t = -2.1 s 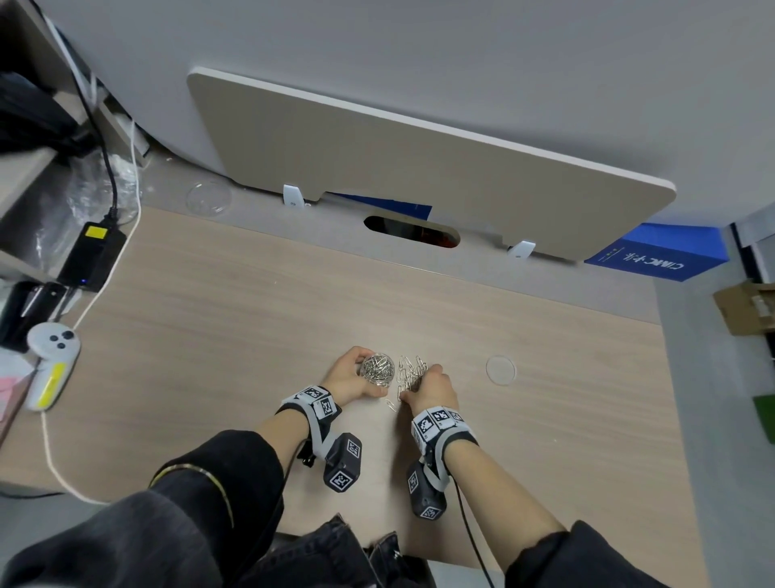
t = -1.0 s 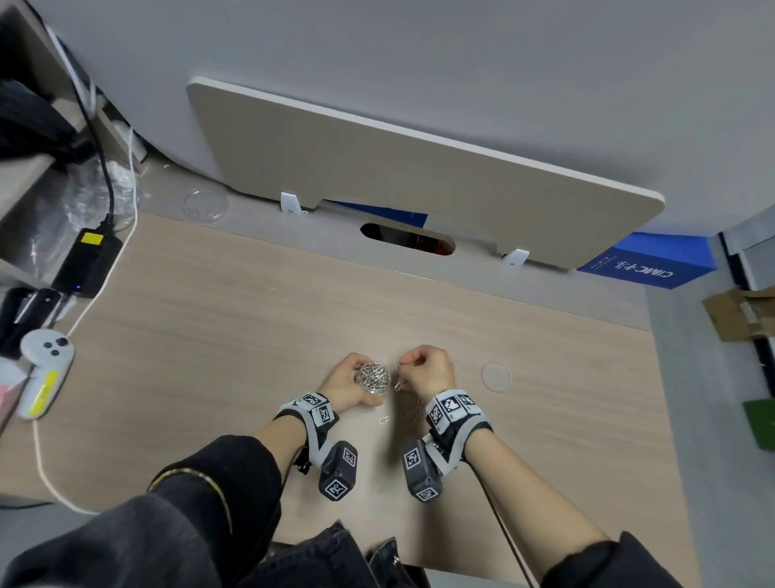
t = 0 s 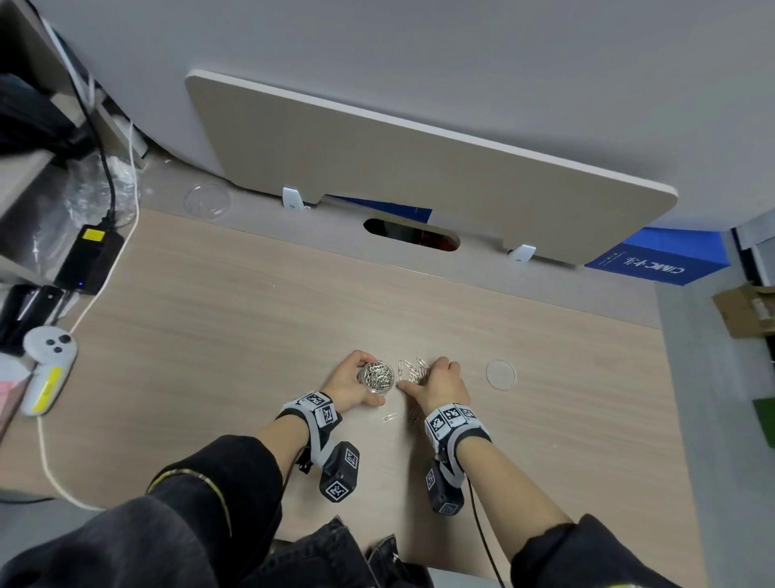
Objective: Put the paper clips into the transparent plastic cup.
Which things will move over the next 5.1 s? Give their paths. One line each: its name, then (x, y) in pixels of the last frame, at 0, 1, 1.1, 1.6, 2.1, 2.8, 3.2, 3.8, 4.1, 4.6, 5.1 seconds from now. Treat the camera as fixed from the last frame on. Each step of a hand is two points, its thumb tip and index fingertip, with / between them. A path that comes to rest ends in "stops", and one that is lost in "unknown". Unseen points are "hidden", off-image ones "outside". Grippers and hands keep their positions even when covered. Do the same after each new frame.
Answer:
right hand: (399, 385)/(434, 373) (415, 381)/(425, 371) (416, 380)/(424, 373) (417, 376)/(423, 376) (378, 377)/(382, 372) (419, 411)/(440, 389) (423, 413)/(426, 398) (405, 408)/(395, 411) (433, 419)/(411, 432) (447, 403)/(426, 408) (419, 406)/(397, 409)

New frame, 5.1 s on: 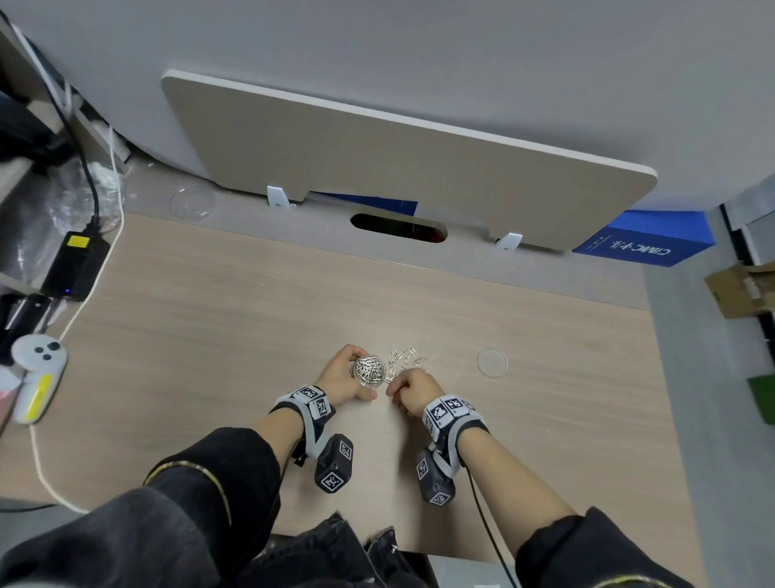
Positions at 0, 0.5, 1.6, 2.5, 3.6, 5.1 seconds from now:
right hand: (411, 397)/(389, 401) (433, 388)/(432, 393) (409, 367)/(418, 364) (404, 367)/(406, 367) (384, 366)/(401, 348) (406, 363)/(408, 364)

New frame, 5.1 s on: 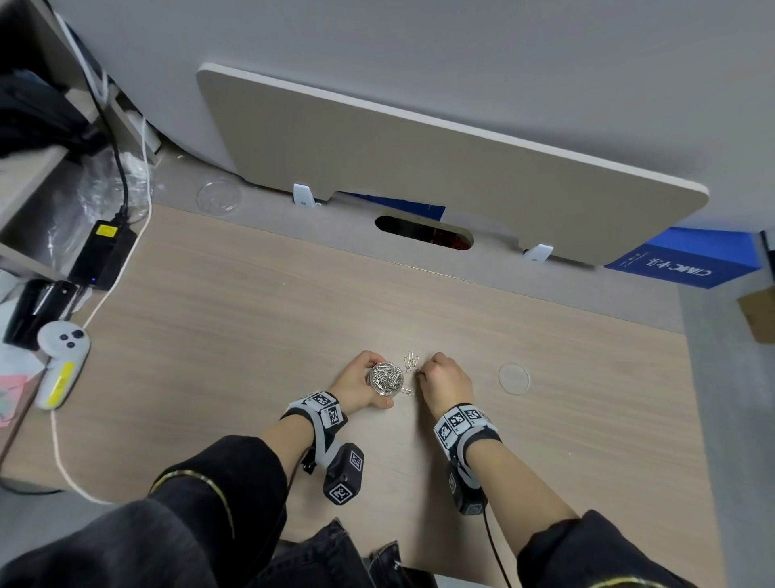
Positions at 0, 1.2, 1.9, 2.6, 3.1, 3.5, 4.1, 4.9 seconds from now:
bunch of silver paper clips: (412, 364) (411, 364) hidden hidden (433, 370) (435, 382) (434, 377) (430, 374)
right hand: (425, 373)/(427, 375) (430, 364)/(422, 356) (432, 405)/(406, 380) (426, 406)/(409, 378) (441, 418)/(421, 400) (460, 406)/(447, 405) (457, 383)/(447, 379) (439, 385)/(441, 378)

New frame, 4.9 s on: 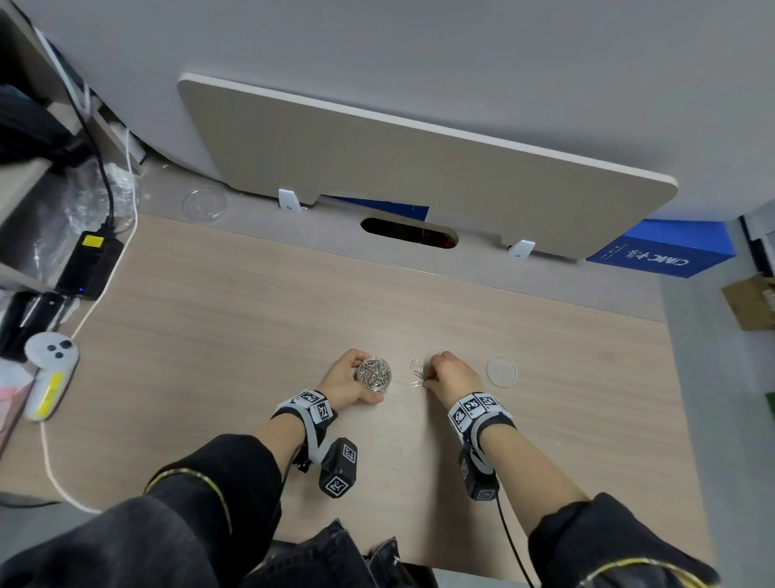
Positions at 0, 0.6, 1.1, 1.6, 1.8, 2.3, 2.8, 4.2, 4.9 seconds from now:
bunch of silver paper clips: (419, 371) (417, 372) (377, 371) (416, 370) (416, 370) (413, 366) (374, 373) stops
right hand: (427, 381)/(429, 375) (428, 386)/(431, 384) (376, 371)/(380, 369) (431, 376)/(437, 369) (411, 383)/(427, 365) (414, 372)/(417, 372) (393, 361)/(396, 361) (417, 373)/(423, 366) (411, 360)/(408, 362)

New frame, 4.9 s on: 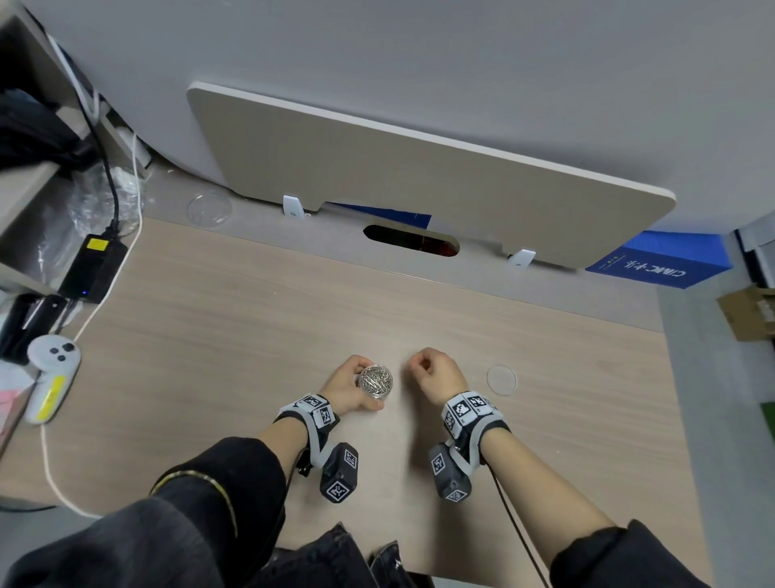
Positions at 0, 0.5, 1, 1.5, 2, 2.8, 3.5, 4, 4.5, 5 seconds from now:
transparent plastic cup: (375, 381) (375, 382) (375, 381) (375, 381) (375, 381) (375, 381) (371, 381) (376, 382) (376, 383) (400, 385)
bunch of silver paper clips: (375, 381) (375, 382) (376, 381) (375, 381) (375, 381) (375, 381) (371, 381) (376, 382) (376, 383) (400, 385)
left hand: (384, 408)/(375, 370) (384, 407)/(375, 370) (386, 407)/(376, 371) (385, 409)/(376, 371) (385, 409)/(375, 370) (386, 411)/(375, 369) (384, 410)/(377, 371) (385, 409)/(376, 370) (386, 410)/(377, 370) (415, 414)/(408, 375)
right hand: (413, 367)/(410, 369) (428, 393)/(434, 386) (427, 392)/(432, 394) (395, 367)/(390, 370) (437, 375)/(439, 377) (418, 394)/(423, 385) (386, 382)/(381, 381) (438, 404)/(444, 397) (436, 403)/(443, 404) (407, 389)/(407, 389)

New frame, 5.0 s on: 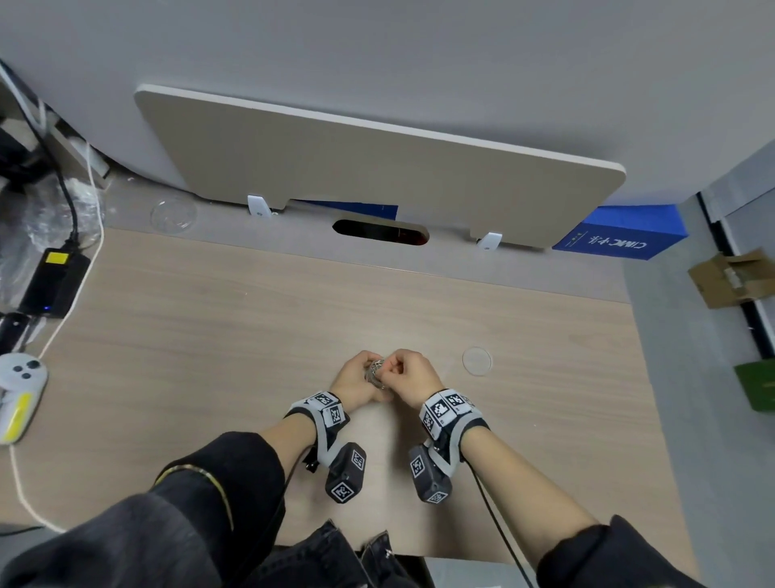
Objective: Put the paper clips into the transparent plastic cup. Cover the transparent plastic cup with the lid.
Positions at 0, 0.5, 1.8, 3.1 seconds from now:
transparent plastic cup: (374, 373) (404, 371) (404, 338) (386, 365)
round transparent lid: (477, 360) hidden (410, 332) (388, 361)
bunch of silver paper clips: (374, 373) (404, 371) (404, 339) hidden
left hand: (390, 400)/(382, 363) (414, 397)/(402, 361) (406, 325)/(425, 326) (353, 340)/(359, 357)
right hand: (381, 377)/(381, 376) (478, 368)/(471, 349) (419, 333)/(419, 324) (386, 369)/(397, 346)

